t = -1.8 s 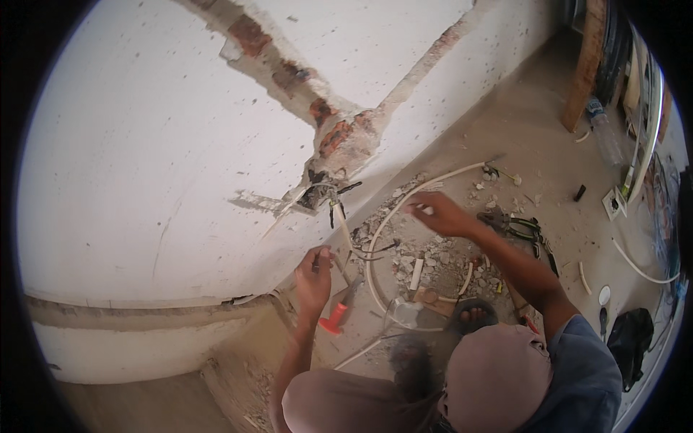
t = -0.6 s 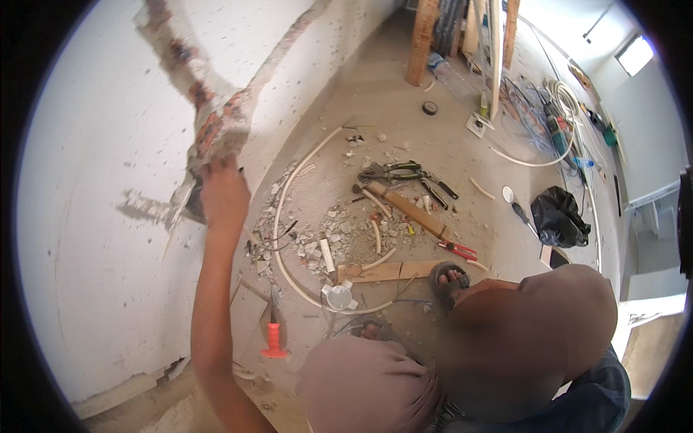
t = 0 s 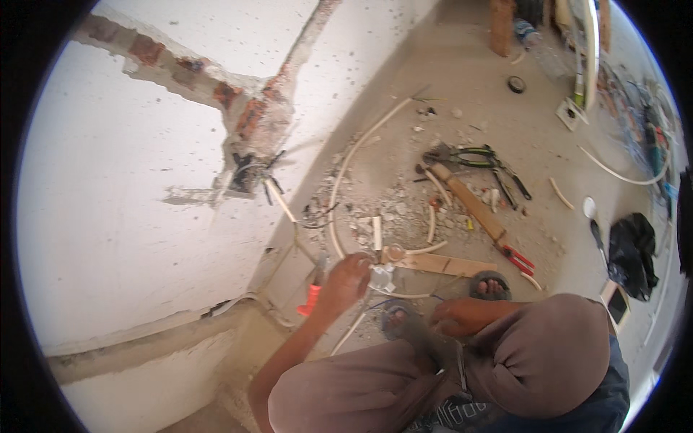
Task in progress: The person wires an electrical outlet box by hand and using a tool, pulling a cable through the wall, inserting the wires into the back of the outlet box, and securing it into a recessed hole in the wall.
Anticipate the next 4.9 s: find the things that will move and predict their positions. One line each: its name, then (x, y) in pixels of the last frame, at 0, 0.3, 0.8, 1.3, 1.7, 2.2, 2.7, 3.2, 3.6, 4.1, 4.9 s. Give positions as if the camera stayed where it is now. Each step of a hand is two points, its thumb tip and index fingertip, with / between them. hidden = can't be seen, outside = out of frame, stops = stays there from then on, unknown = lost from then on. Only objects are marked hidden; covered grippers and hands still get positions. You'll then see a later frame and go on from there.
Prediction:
white cable with stripped wire ends: (280, 202) (280, 202) (281, 196) (280, 186) (283, 175) (291, 148) (287, 189) (274, 184) (264, 187) (281, 199) (255, 185)
left hand: (367, 276)/(372, 262) (357, 266)/(358, 259) (288, 206)/(299, 207) (278, 190)/(293, 188) (290, 177)/(303, 178) (298, 141)/(323, 129) (272, 209)/(277, 211) (267, 188)/(273, 189) (248, 177)/(261, 179) (265, 189)/(266, 183) (245, 190)/(257, 177)
right hand: (441, 332)/(432, 325) (447, 303)/(439, 295) (463, 306)/(454, 299) (462, 303)/(453, 297) (499, 221)/(492, 209) (378, 225)/(372, 217) (341, 259)/(351, 250) (307, 182)/(294, 158) (280, 173)/(275, 159) (262, 183)/(262, 175) (289, 142)/(289, 140)

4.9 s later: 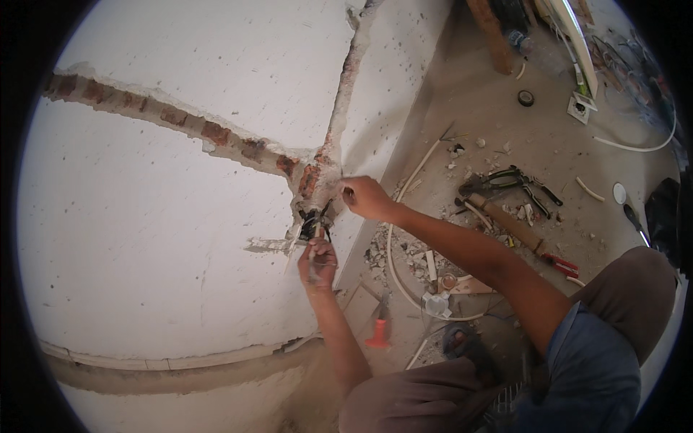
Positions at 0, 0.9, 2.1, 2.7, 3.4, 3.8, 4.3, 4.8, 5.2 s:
white cable with stripped wire ends: (319, 235) (303, 243) (301, 223) (305, 220) (303, 219) (307, 229) (309, 231) (308, 231) (314, 239)
left hand: (312, 240)/(320, 228) (299, 237)/(314, 228) (282, 228)/(294, 228) (294, 221)/(298, 225) (291, 219)/(297, 224) (296, 240)/(302, 236) (301, 241)/(304, 238) (295, 238)/(301, 234) (307, 250)/(310, 245)
right hand: (343, 197)/(343, 195) (333, 225)/(328, 212) (312, 238)/(320, 227) (312, 235)/(323, 223) (311, 236)/(317, 207) (323, 223)/(321, 200) (325, 223)/(311, 211) (322, 229)/(315, 223) (318, 229)/(314, 228)

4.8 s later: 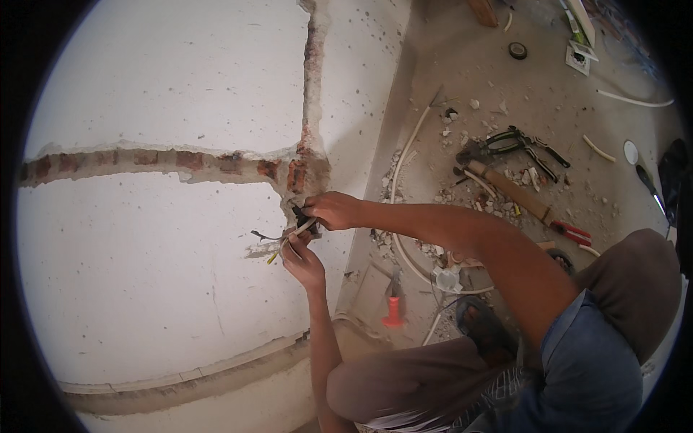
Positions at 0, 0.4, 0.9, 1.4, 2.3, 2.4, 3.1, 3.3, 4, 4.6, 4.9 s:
white cable with stripped wire ends: (303, 227) (311, 234) (311, 240) (297, 222) (320, 168) (320, 167) (327, 175) (330, 178) (336, 174) (329, 183) (338, 170)
left hand: (292, 236)/(298, 230) (305, 246)/(309, 239) (311, 247)/(309, 239) (295, 228)/(295, 228) (315, 183)/(311, 184) (314, 183)/(309, 183) (325, 189)/(321, 189) (329, 189)/(323, 185) (341, 171)/(336, 167) (348, 199)/(343, 199) (343, 173)/(337, 164)
right hand: (319, 220)/(311, 215) (315, 221)/(312, 220) (306, 223)/(306, 215) (316, 220)/(316, 213) (309, 222)/(314, 209) (308, 222)/(314, 209) (346, 245)/(354, 233) (420, 278)/(414, 266) (414, 247)/(410, 236) (353, 161)/(357, 157) (348, 155)/(356, 158)

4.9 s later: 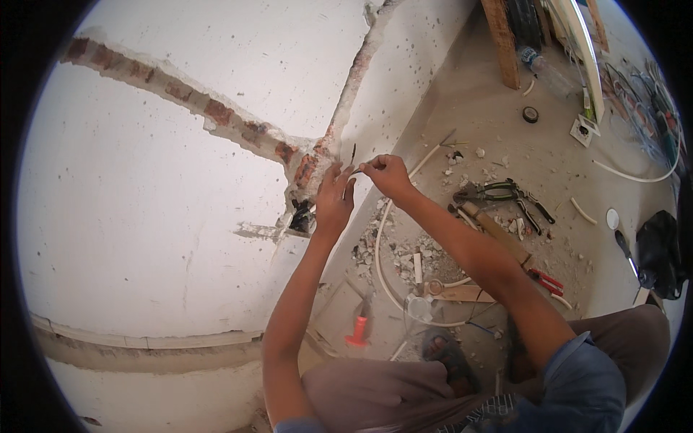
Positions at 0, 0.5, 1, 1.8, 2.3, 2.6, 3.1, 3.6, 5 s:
round white junction box: (419, 309) (419, 309) (412, 308) (379, 120) (370, 131) (372, 139) (391, 128) (363, 129) (383, 145)
left hand: (353, 180)/(350, 170) (364, 169)/(354, 155) (362, 171)/(353, 172) (353, 166)/(356, 170) (357, 170)/(358, 173) (359, 170)/(357, 169) (361, 173)/(359, 172) (356, 145)/(354, 139) (362, 172)/(359, 166)
right hand: (360, 166)/(365, 171) (379, 215)/(387, 211) (419, 318)/(403, 294) (360, 124)/(389, 103) (374, 128)/(378, 105) (375, 139)/(379, 117) (395, 124)/(392, 107) (380, 131)/(380, 118) (386, 137)/(379, 130)

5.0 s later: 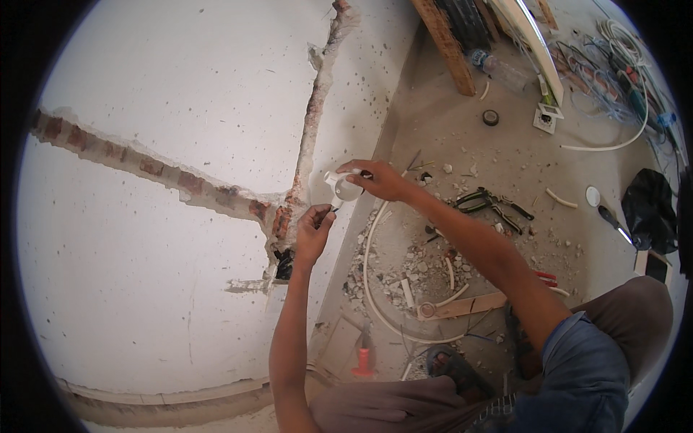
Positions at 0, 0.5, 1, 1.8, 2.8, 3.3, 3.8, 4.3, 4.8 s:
round white junction box: (346, 186) (353, 191) (342, 193) (337, 195) (325, 208) (324, 210) (323, 205) (329, 207) (316, 209)
white cable with stripped wire ends: (322, 220) (320, 216) (314, 221) (311, 231) (307, 235) (309, 235) (308, 232) stops
left hand: (334, 214)/(331, 209) (334, 214)/(332, 210) (328, 223)/(326, 221) (323, 228)/(324, 227) (315, 238)/(310, 228) (319, 232)/(315, 227) (321, 227)/(314, 222) (325, 228)/(315, 222) (319, 226)/(312, 223)
right hand: (349, 178)/(342, 172) (360, 186)/(354, 177) (348, 183)/(342, 178) (334, 178)/(329, 172) (331, 189)/(323, 186) (333, 191)/(325, 188) (333, 182)/(324, 183) (339, 186)/(328, 187) (330, 212)/(318, 200)

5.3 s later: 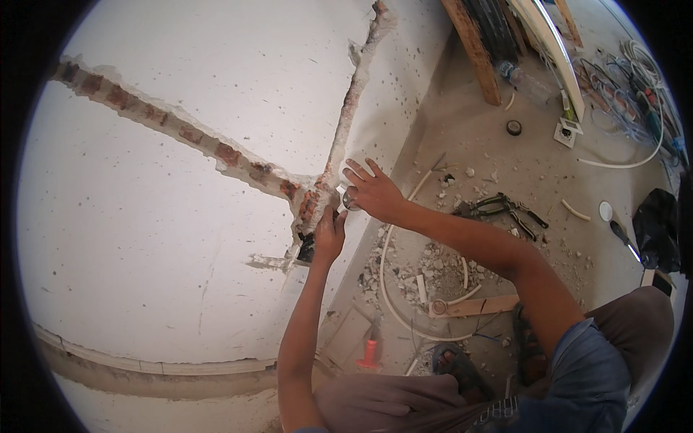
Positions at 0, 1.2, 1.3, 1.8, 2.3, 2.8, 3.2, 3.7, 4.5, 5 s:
round white junction box: (348, 198) (347, 196) (345, 195) (347, 194) (340, 191) (329, 196) (331, 197) (323, 210) stops
white cable with stripped wire ends: (336, 216) (320, 239) (320, 239) (320, 236) (321, 235) hidden hidden hidden hidden hidden
left hand: (343, 212)/(335, 214) (364, 213)/(344, 198) (363, 212)/(343, 199) (365, 207)/(342, 204) (356, 205)/(337, 197) (340, 210)/(316, 205) (336, 219)/(324, 213) (325, 233)/(316, 222) (323, 227)/(311, 215) (322, 225)/(311, 216)
right hand: (356, 207)/(354, 192) (354, 202)/(355, 195) (355, 200)/(354, 194) (355, 198)/(353, 190) (349, 200)/(350, 193) (346, 197)/(341, 182) (345, 197)/(342, 185) (338, 209)/(330, 185) (337, 210)/(340, 207) (333, 219)/(326, 192)

